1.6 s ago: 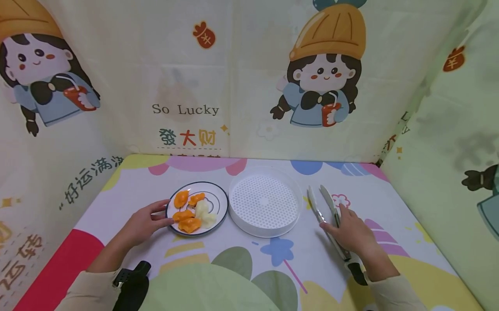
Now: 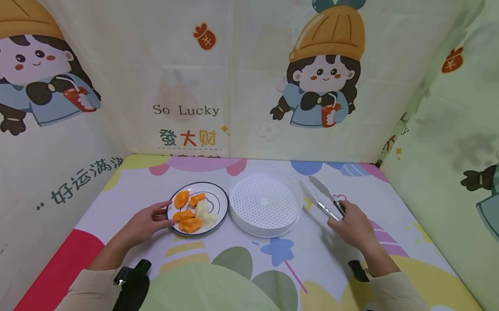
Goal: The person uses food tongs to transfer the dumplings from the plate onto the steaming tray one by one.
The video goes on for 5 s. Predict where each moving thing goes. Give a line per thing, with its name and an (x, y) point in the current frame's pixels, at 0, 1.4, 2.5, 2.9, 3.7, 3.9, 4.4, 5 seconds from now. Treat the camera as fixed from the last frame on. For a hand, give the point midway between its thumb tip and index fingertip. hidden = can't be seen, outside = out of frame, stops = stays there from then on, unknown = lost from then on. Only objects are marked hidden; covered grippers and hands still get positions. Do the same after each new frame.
metal food tongs: (327, 201) (234, 222) (216, 225) (214, 224) (223, 216) (233, 208) (264, 188) (265, 191)
orange dumpling: (189, 225) (189, 225) (189, 225) (190, 223) (197, 212) (205, 201) (237, 179) (242, 184)
right hand: (335, 215) (250, 230) (228, 229) (228, 228) (236, 221) (246, 214) (275, 197) (276, 200)

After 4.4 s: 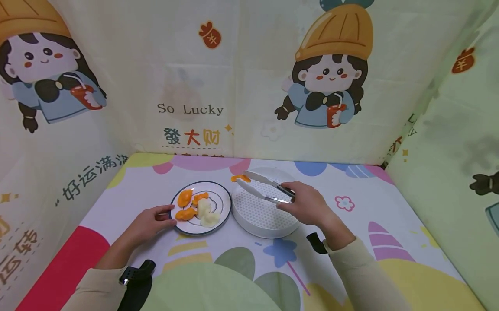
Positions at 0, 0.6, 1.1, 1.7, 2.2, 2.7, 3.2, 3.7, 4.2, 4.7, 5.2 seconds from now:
metal food tongs: (267, 188) (269, 191) (265, 193) (266, 185) (248, 197) (221, 211) (213, 213) (213, 212) (212, 219) stops
right hand: (279, 198) (280, 200) (278, 201) (277, 196) (261, 205) (234, 216) (226, 217) (224, 216) (226, 221) stops

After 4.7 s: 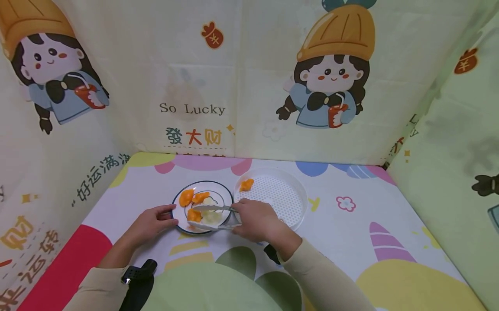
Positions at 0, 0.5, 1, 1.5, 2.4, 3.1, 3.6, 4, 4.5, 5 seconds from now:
metal food tongs: (216, 219) (215, 219) (215, 219) (215, 218) (216, 216) (220, 208) (267, 181) (282, 181) (280, 183) (276, 181)
orange dumpling: (195, 216) (195, 216) (193, 217) (186, 223) (193, 220) (195, 207) (241, 174) (259, 176) (258, 180) (258, 181)
right hand: (231, 222) (229, 224) (230, 223) (230, 222) (228, 223) (235, 215) (279, 191) (292, 190) (290, 191) (287, 189)

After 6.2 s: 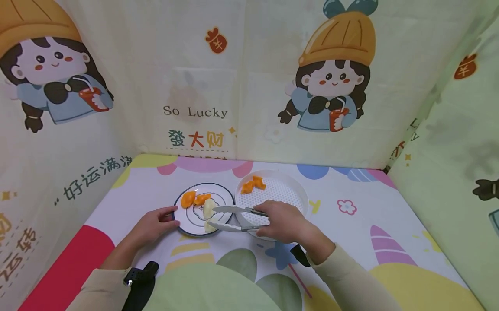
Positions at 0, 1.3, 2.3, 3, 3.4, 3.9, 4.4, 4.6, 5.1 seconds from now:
metal food tongs: (238, 219) (232, 221) (277, 189) (287, 187) (285, 185) (285, 184) (285, 184) (280, 185) (260, 196)
pale white dumpling: (211, 225) (210, 220) (252, 180) (267, 178) stops
right hand: (254, 224) (246, 227) (289, 198) (298, 197) (295, 199) (296, 195) (295, 194) (292, 196) (272, 205)

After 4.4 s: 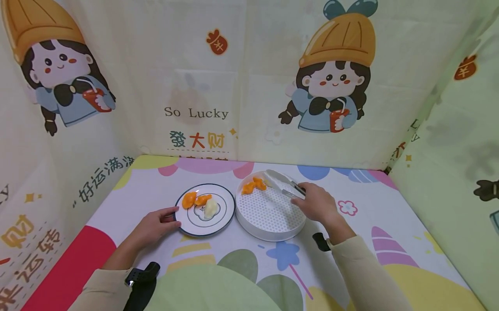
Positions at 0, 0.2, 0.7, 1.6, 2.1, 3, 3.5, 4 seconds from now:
metal food tongs: (285, 185) (281, 186) (261, 196) (231, 207) (226, 207) (223, 211) stops
right hand: (296, 194) (292, 196) (273, 205) (245, 214) (239, 216) stops

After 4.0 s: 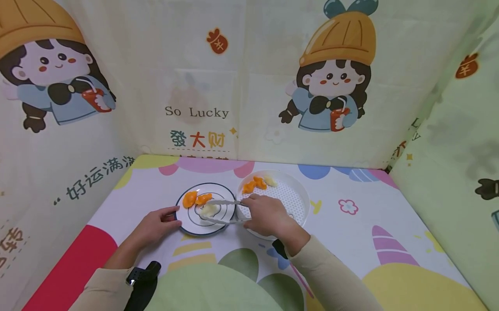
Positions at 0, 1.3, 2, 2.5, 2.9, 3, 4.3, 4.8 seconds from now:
metal food tongs: (225, 213) (220, 211) (224, 213) (226, 205) (228, 200) (229, 201) (280, 195) (280, 196)
pale white dumpling: (208, 211) (203, 208) (210, 202) (210, 202) (211, 198) (210, 198) (258, 193) (259, 195)
right hand: (241, 217) (234, 217) (238, 219) (242, 210) (241, 207) (242, 208) (294, 203) (295, 204)

